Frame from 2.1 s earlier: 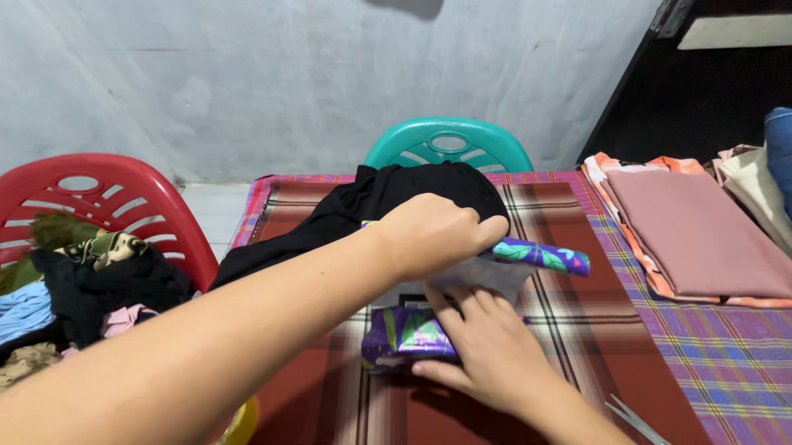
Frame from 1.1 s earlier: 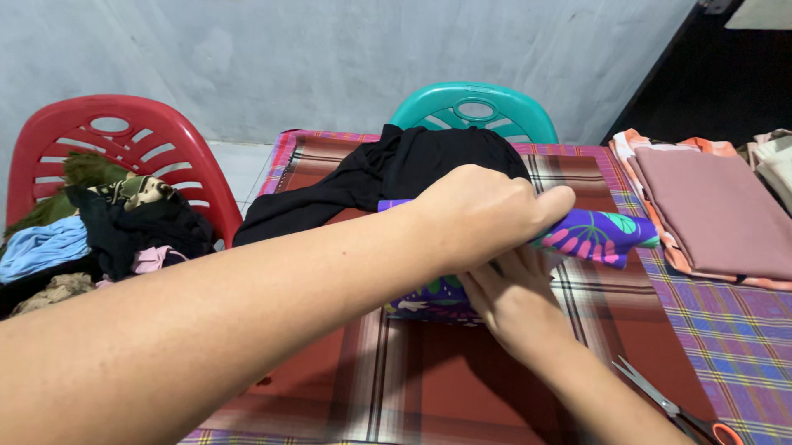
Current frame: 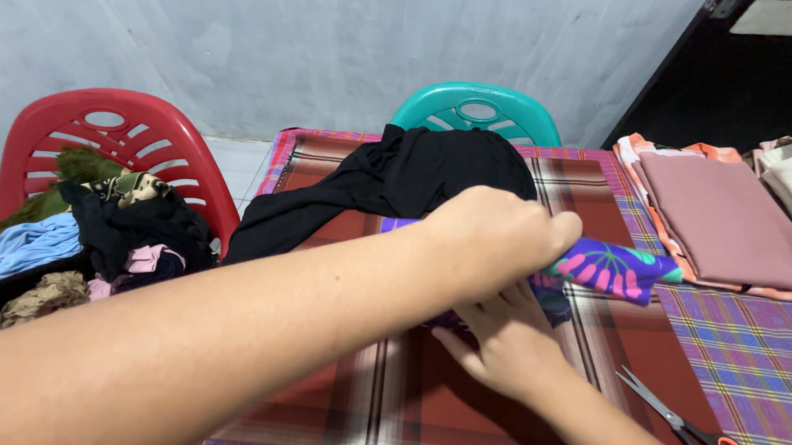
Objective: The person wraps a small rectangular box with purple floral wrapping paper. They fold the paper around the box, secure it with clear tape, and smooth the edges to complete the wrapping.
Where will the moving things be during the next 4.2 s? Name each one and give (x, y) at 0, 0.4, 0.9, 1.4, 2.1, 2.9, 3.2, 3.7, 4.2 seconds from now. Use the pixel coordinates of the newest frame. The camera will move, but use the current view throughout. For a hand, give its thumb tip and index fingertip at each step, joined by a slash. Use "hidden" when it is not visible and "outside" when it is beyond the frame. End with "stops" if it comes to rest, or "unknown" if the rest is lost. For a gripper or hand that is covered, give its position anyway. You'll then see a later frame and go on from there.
purple floral wrapping paper: (569, 268) (554, 305) (517, 313) (512, 316) (507, 321) (498, 295) (495, 293) (475, 289) (460, 285)
left hand: (531, 254)/(535, 237) (511, 315)/(515, 300) (475, 357)/(493, 314) (475, 374)/(495, 287) (489, 356)/(502, 307) (469, 305)/(495, 270) (476, 306)/(496, 273) (463, 312)/(480, 251) (464, 321)/(439, 236)
right hand: (440, 334)/(444, 284) (454, 322)/(456, 287) (488, 340)/(486, 312) (523, 322)/(513, 308) (554, 303)/(541, 292) (559, 314)/(554, 295) (588, 323)/(576, 301) (447, 308)/(469, 213) (454, 311)/(453, 231)

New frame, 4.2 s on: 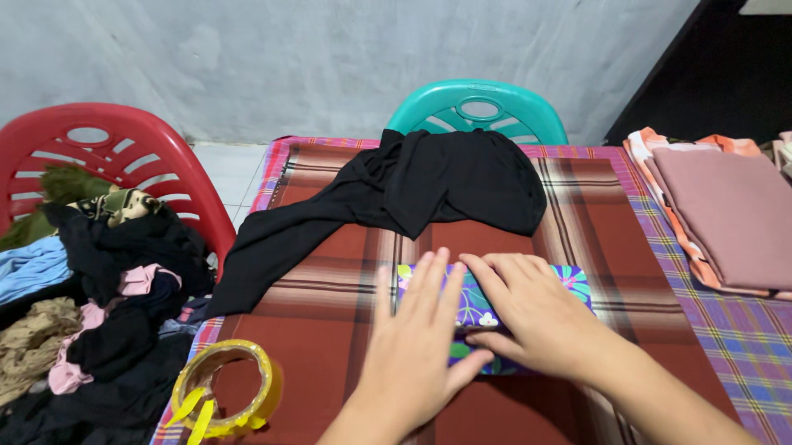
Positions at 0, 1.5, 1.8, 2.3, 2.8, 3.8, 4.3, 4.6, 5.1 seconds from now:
purple floral wrapping paper: (476, 315) (500, 346) (545, 337) (486, 328) (521, 357) (536, 372) (539, 335) (510, 291) (494, 256)
small rectangular box: hidden hidden hidden hidden hidden hidden hidden (503, 304) (464, 295)
left hand: (482, 353)/(452, 264) outside/(431, 331) (424, 383)/(398, 321) (507, 411)/(526, 377) outside/(517, 347) outside/(527, 378) (506, 359)/(541, 296) (509, 262)/(510, 247) (484, 198)/(504, 186)
right hand: (470, 342)/(466, 254) (542, 350)/(512, 350) (564, 315)/(563, 282) (494, 356)/(485, 274) (540, 363)/(516, 252) (576, 441)/(589, 413) (500, 389)/(520, 342) (474, 362)/(509, 307) (463, 349)/(488, 276)

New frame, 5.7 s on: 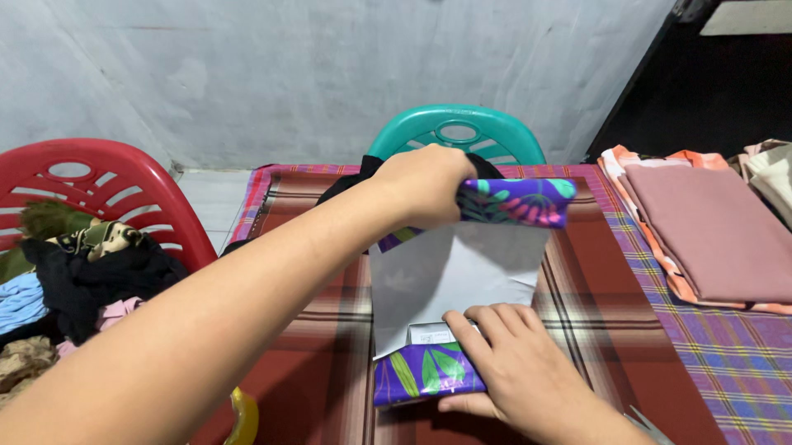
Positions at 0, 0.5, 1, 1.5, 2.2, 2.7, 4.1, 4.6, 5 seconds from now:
purple floral wrapping paper: (458, 284) (509, 298) (506, 301) (532, 328) (539, 366) (525, 373) (513, 400) (485, 377) (461, 379)
left hand: (449, 213)/(465, 195) (461, 288)/(480, 272) (466, 278)/(483, 267) (482, 326)/(517, 314) (463, 375)/(489, 355) (466, 403)/(486, 387) (468, 392)/(499, 320) (441, 388)/(506, 320) (439, 387)/(453, 308)
right hand: (441, 405)/(454, 315) (456, 356)/(446, 310) (453, 368)/(440, 335) (453, 400)/(447, 354) (470, 407)/(471, 356) (477, 407)/(478, 367) (585, 403)/(596, 370) (615, 389)/(601, 368) (460, 393)/(461, 293)

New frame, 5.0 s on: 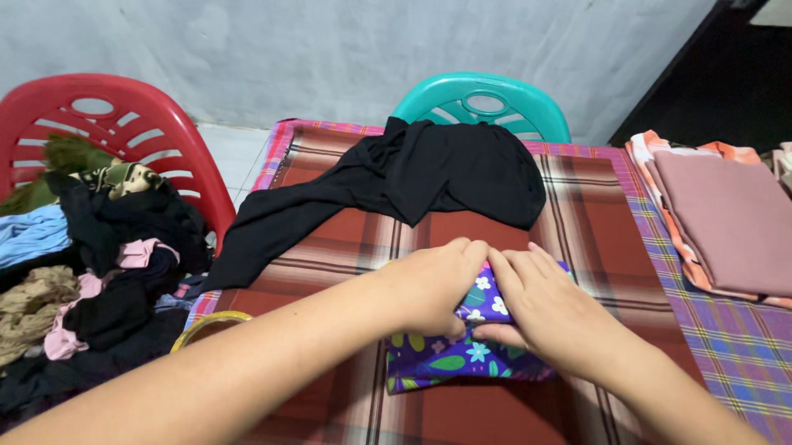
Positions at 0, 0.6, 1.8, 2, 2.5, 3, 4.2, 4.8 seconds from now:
purple floral wrapping paper: (476, 328) (485, 323) (487, 282) (484, 286) (463, 295) (458, 289) (464, 298) (462, 303)
left hand: (455, 333)/(474, 264) (489, 288)/(478, 188) (485, 331)/(449, 294) (459, 311)/(443, 290) (415, 266)/(425, 273) (384, 243)/(363, 246) (383, 264)/(373, 283) (386, 250)/(391, 271)
right hand: (475, 341)/(485, 250) (497, 309)/(506, 254) (507, 315)/(479, 301) (510, 312)/(481, 298) (509, 313)/(483, 299) (514, 316)/(483, 300) (518, 320)/(485, 307) (512, 329)/(486, 313)

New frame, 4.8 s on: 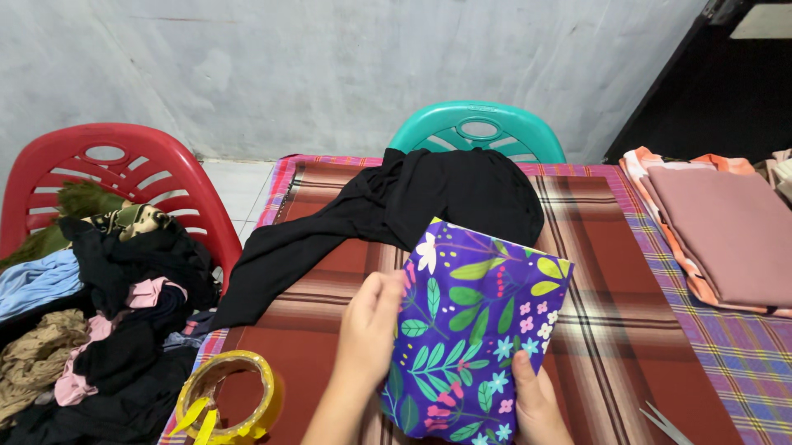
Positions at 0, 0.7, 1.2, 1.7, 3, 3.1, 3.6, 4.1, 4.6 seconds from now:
purple floral wrapping paper: (473, 328) (485, 335) (476, 344) (484, 380) (474, 376) (476, 374) (482, 381) (483, 387) (476, 377)
left hand: (394, 279)/(400, 300) (421, 281)/(456, 297) (443, 306)/(432, 336) (539, 437)/(495, 410) (470, 430)/(451, 400) (468, 428)/(448, 398) (462, 433)/(429, 403) (461, 432)/(430, 403) (417, 371)/(410, 343)
right hand: (525, 351)/(498, 335) (543, 355)/(504, 337) (499, 355)/(481, 327) (606, 354)/(600, 332) (530, 427)/(553, 414) (528, 426)/(557, 413) (562, 411)/(585, 414) outside/(470, 433) (458, 444)/(466, 398)

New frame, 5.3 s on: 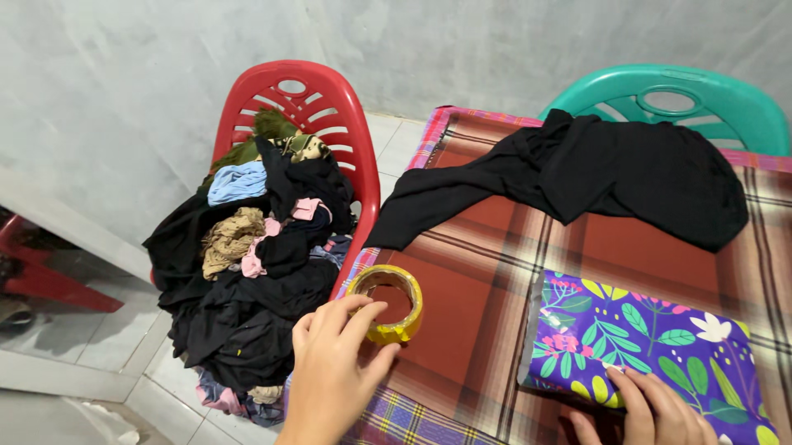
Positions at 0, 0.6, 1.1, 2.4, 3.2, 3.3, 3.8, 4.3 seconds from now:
purple floral wrapping paper: (643, 352) (640, 366) (648, 376) (648, 372) (648, 376) (649, 374) (654, 374) (662, 378)
strip of yellow tape: (391, 334) (411, 335) (638, 429) (658, 408) (685, 425) (683, 417) (676, 413) (669, 413)
left hand: (393, 351)/(379, 305) (406, 343)/(399, 335) (621, 419)/(611, 402) (651, 404)/(643, 394) (676, 420)/(665, 414) (676, 420)/(666, 414) (658, 409)/(644, 398) (647, 406)/(632, 400)
right hand: (576, 415)/(614, 374) (576, 421)/(619, 386) outside/(684, 392) (686, 434)/(684, 396) (709, 434)/(686, 401) (690, 439)/(683, 404) (690, 433)/(706, 404) (687, 429)/(702, 410)

